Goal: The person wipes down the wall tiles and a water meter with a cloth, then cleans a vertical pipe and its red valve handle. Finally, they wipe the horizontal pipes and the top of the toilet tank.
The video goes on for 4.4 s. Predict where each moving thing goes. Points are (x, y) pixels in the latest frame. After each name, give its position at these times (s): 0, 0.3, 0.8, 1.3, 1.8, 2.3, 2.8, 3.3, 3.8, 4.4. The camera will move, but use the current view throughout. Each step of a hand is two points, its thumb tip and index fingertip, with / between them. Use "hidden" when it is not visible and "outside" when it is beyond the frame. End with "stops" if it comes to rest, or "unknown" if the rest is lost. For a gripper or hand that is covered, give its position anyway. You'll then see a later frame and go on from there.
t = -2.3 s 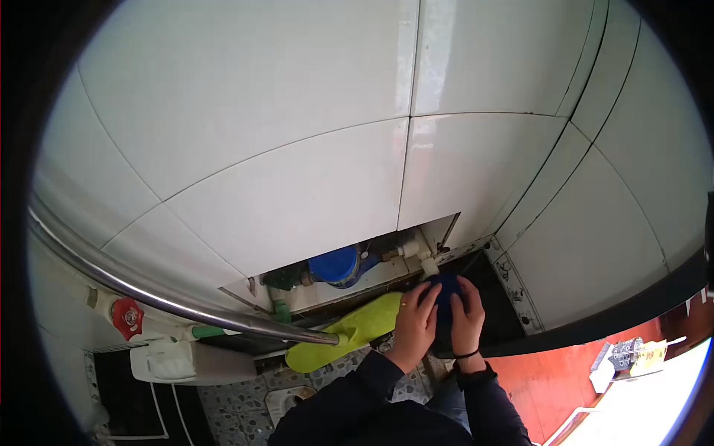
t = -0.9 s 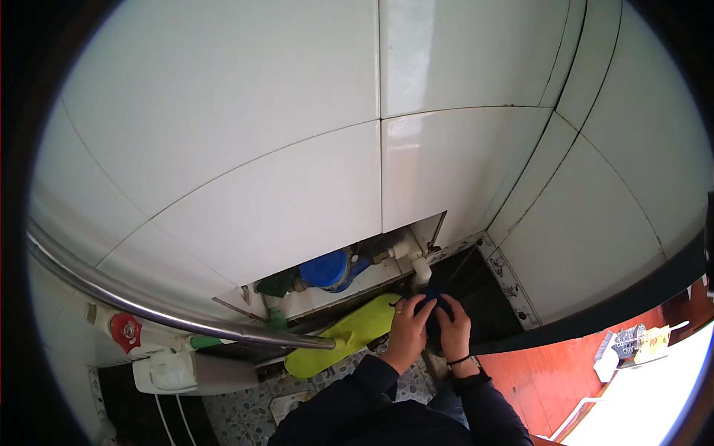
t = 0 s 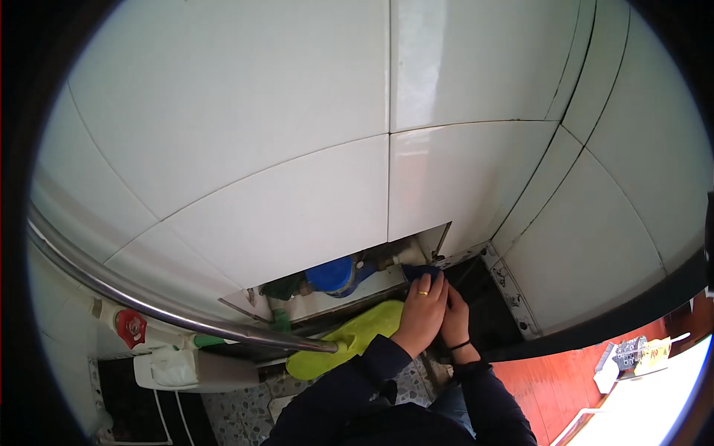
blue cloth: (424, 274) (425, 314) (431, 297) (421, 308) (427, 298) (428, 297) (445, 312) (431, 301) (419, 317) (431, 293)
left hand: (440, 302)/(446, 280) (429, 340)/(439, 322) (428, 311)/(424, 285) (415, 328)/(408, 309) (415, 299)/(413, 278) (417, 309)/(415, 285) (442, 330)/(437, 308) (434, 319)/(422, 297) (412, 324)/(406, 313) (420, 299)/(417, 275)
right hand: (438, 297)/(442, 281) (437, 333)/(440, 320) (437, 302)/(436, 276) (426, 321)/(425, 303) (427, 312)/(439, 293) (433, 310)/(441, 288) (452, 321)/(454, 298) (441, 303)/(435, 279) (429, 328)/(428, 309) (429, 302)/(433, 275)

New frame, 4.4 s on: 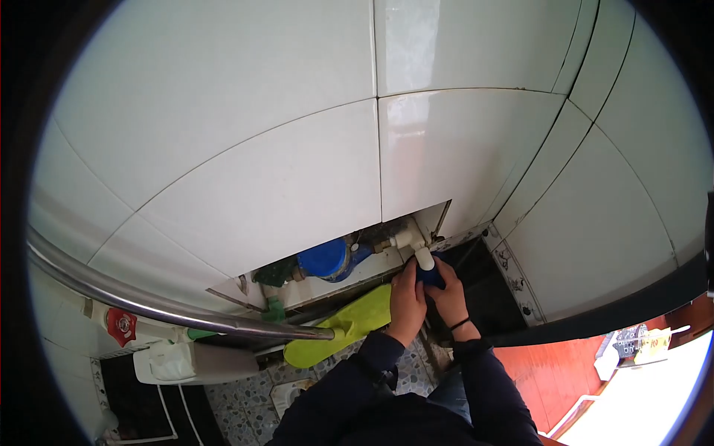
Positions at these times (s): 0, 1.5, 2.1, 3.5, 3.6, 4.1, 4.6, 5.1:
blue cloth: (430, 277) (427, 292) (429, 288) (632, 250) (622, 256) (560, 294) (519, 312) (586, 276)
left hand: (419, 282)/(414, 257) (416, 311)/(418, 309) (428, 301)/(417, 287) (609, 287)/(633, 263) (600, 295)/(621, 267) (553, 321)/(556, 299) (516, 334)/(514, 314) (580, 315)/(585, 278)
right hand: (428, 286)/(432, 258) (426, 307)/(424, 292) (434, 302)/(437, 283) (618, 315)/(641, 275) (606, 320)/(629, 284) (543, 345)/(563, 312) (509, 343)/(519, 318) (565, 335)/(587, 299)

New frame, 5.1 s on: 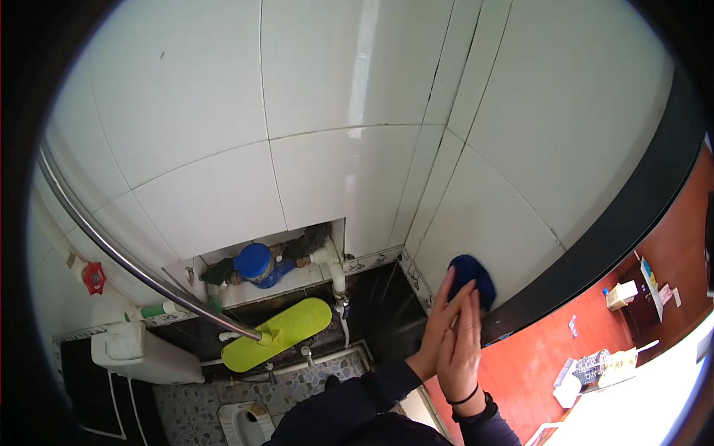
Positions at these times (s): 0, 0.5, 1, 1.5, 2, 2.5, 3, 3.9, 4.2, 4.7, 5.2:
blue cloth: (470, 278) (457, 275) (429, 301) (447, 271) (500, 209) (444, 247) (422, 274) (468, 179) (448, 186) (425, 230) (406, 261)
left hand: (471, 315)/(473, 281) (460, 304)/(460, 275) (431, 322)/(430, 301) (454, 298)/(452, 268) (502, 250)/(507, 211) (446, 275)/(446, 247) (424, 297)/(422, 275) (472, 214)/(474, 178) (456, 218)/(455, 183) (434, 257)/(425, 225) (418, 285)/(408, 257)
right hand: (452, 331)/(469, 296) (441, 324)/(458, 289) (420, 333)/(429, 308) (441, 313)/(453, 284) (481, 269)/(502, 226) (432, 289)/(445, 257) (413, 303)/(423, 279) (457, 236)/(470, 201) (437, 234)/(450, 205) (415, 269)/(428, 244) (402, 288)/(409, 269)

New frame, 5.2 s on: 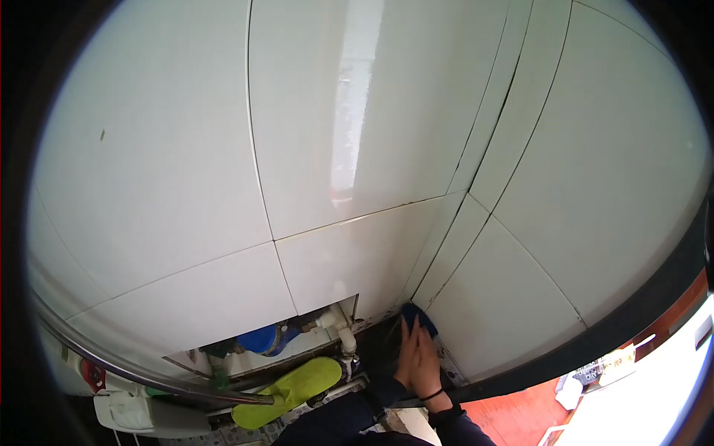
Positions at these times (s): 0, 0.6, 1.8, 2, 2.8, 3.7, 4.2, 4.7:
blue cloth: (416, 318) (471, 253) (430, 292) (422, 302) (446, 274) (470, 223) (445, 264) (424, 298)
left hand: (430, 340)/(417, 313) (481, 292)/(477, 250) (437, 318)/(431, 292) (431, 326)/(424, 302) (447, 304)/(445, 276) (469, 254)/(471, 225) (446, 292)/(446, 265) (429, 322)/(424, 299)
right hand: (415, 347)/(420, 326) (465, 314)/(474, 278) (422, 331)/(431, 304) (415, 337)/(424, 312) (436, 323)/(442, 293) (460, 279)/(470, 243) (435, 308)/(445, 279) (418, 334)/(425, 310)

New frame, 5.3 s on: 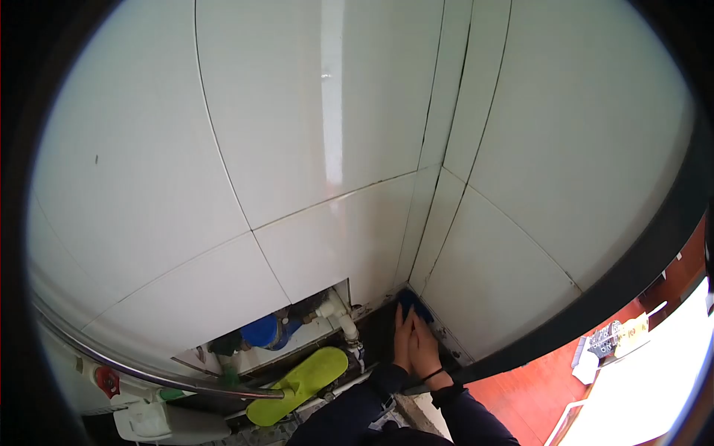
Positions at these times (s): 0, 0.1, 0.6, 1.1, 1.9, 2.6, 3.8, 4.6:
blue cloth: (411, 304) (418, 313) (464, 337) (446, 357) (453, 339) (436, 332) (412, 308) (387, 307)
left hand: (419, 324)/(414, 305) (425, 334)/(421, 315) (467, 363)/(464, 341) (452, 377)/(445, 358) (463, 360)/(458, 338) (445, 352)/(438, 330) (423, 330)/(414, 310) (393, 327)/(392, 311)
right hand: (413, 332)/(415, 310) (419, 340)/(421, 319) (459, 382)/(465, 354) (446, 386)/(447, 365) (454, 377)/(458, 353) (439, 363)/(441, 341) (414, 336)/(417, 315) (388, 315)/(389, 303)

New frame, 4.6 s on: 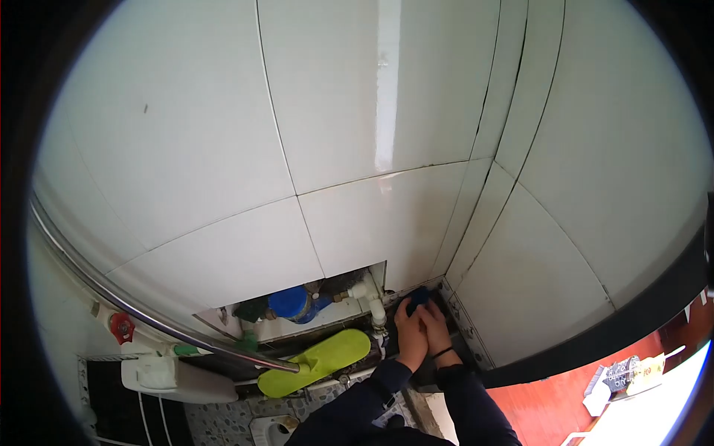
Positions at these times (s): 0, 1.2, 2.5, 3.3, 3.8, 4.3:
blue cloth: (419, 298) (386, 235) (191, 283) (102, 350) (103, 319) (137, 350)
left hand: (422, 319)/(423, 302) (390, 276)/(378, 243) (214, 314)/(186, 289) (125, 369)/(101, 353) (120, 350)/(104, 325) (154, 378)/(131, 358)
right hand: (420, 305)/(422, 294) (383, 277)/(389, 239) (206, 323)/(193, 291) (118, 372)/(101, 349) (123, 330)/(118, 307) (153, 356)/(142, 336)

